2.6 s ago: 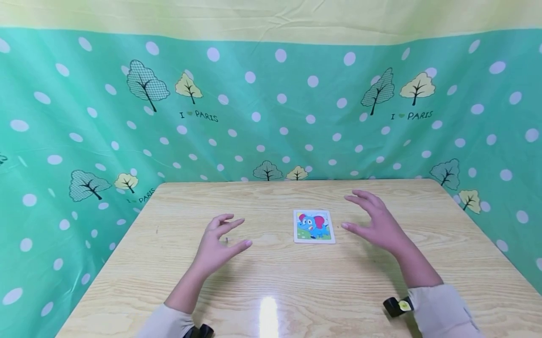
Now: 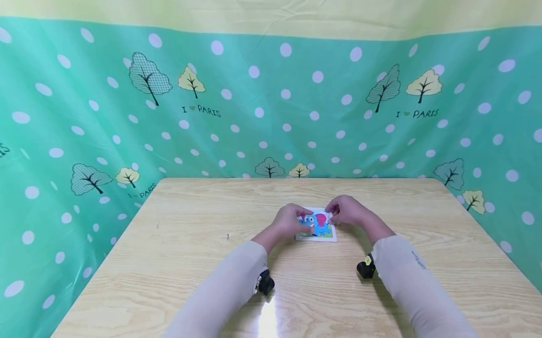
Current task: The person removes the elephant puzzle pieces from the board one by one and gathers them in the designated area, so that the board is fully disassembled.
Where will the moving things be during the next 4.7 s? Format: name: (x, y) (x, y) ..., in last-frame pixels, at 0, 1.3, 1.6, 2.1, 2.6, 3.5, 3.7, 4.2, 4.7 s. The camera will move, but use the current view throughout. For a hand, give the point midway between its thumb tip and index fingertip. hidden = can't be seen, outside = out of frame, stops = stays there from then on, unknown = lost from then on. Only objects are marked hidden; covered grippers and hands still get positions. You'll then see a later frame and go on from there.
white and pink puzzle piece: (323, 214) (324, 214) (324, 214) (324, 213) (324, 213) (340, 208) (343, 207) (349, 203) (349, 203)
right hand: (326, 218) (327, 218) (327, 218) (327, 216) (325, 214) (340, 210) (343, 209) (349, 204) (348, 204)

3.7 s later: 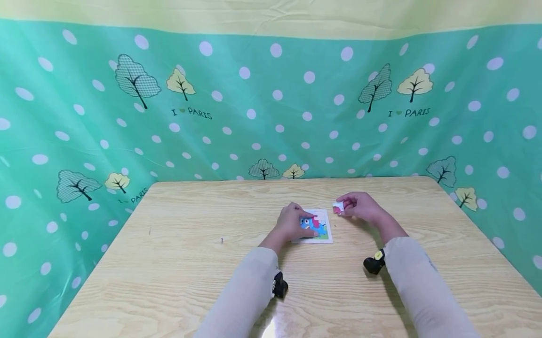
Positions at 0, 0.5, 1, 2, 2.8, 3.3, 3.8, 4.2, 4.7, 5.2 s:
right hand: (338, 209) (343, 205) (343, 204) (344, 201) (341, 204) (338, 207) (333, 213) (326, 220) (321, 229) (322, 228)

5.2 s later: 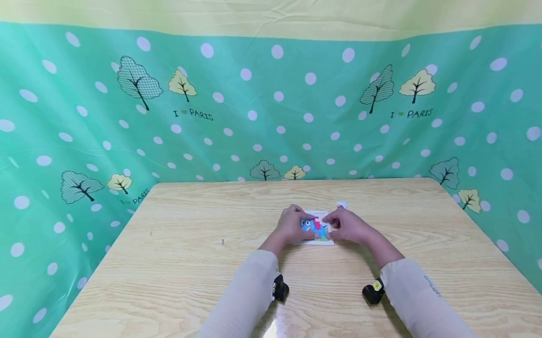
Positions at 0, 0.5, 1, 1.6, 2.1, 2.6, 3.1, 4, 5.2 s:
pink, blue and white puzzle piece: (321, 225) (321, 225) (322, 224) (322, 222) (327, 222) (335, 221) (345, 211) (359, 204) (357, 203)
right hand: (323, 230) (323, 230) (324, 230) (325, 222) (331, 221) (339, 220) (349, 212) (363, 202) (359, 205)

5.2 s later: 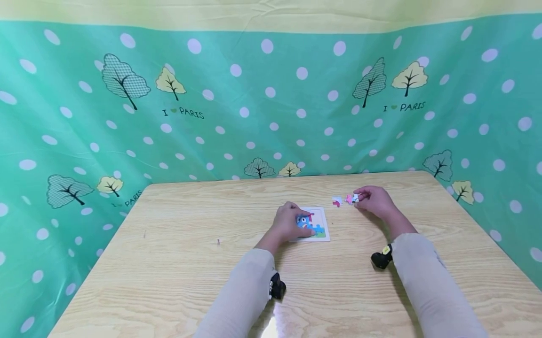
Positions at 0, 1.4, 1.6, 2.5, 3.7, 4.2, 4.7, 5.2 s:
right hand: (354, 200) (352, 197) (350, 197) (335, 208) (317, 229) stops

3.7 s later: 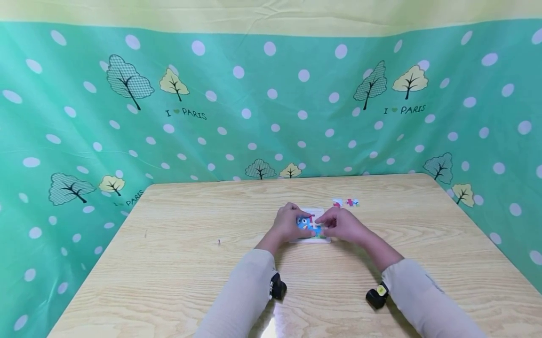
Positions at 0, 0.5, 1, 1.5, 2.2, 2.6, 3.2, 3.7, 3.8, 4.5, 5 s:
blue and green puzzle piece: (319, 233) (319, 232) (318, 232) (319, 232) (319, 232) (318, 232) (318, 231) (326, 229) (329, 226) (347, 221) (360, 216)
right hand: (317, 230) (317, 232) (317, 232) (318, 232) (317, 231) (318, 232) (318, 230) (326, 225) (328, 224) (348, 218) (361, 213)

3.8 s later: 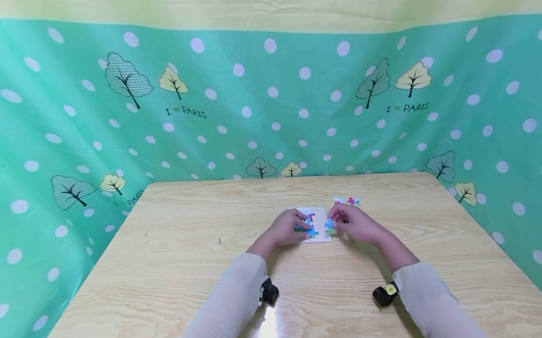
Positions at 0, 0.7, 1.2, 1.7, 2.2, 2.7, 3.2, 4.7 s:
blue and green puzzle piece: (330, 226) (349, 221) (362, 216) (371, 211) (375, 204) (373, 200) stops
right hand: (330, 224) (349, 217) (363, 212) (375, 211) (378, 205) (376, 202) stops

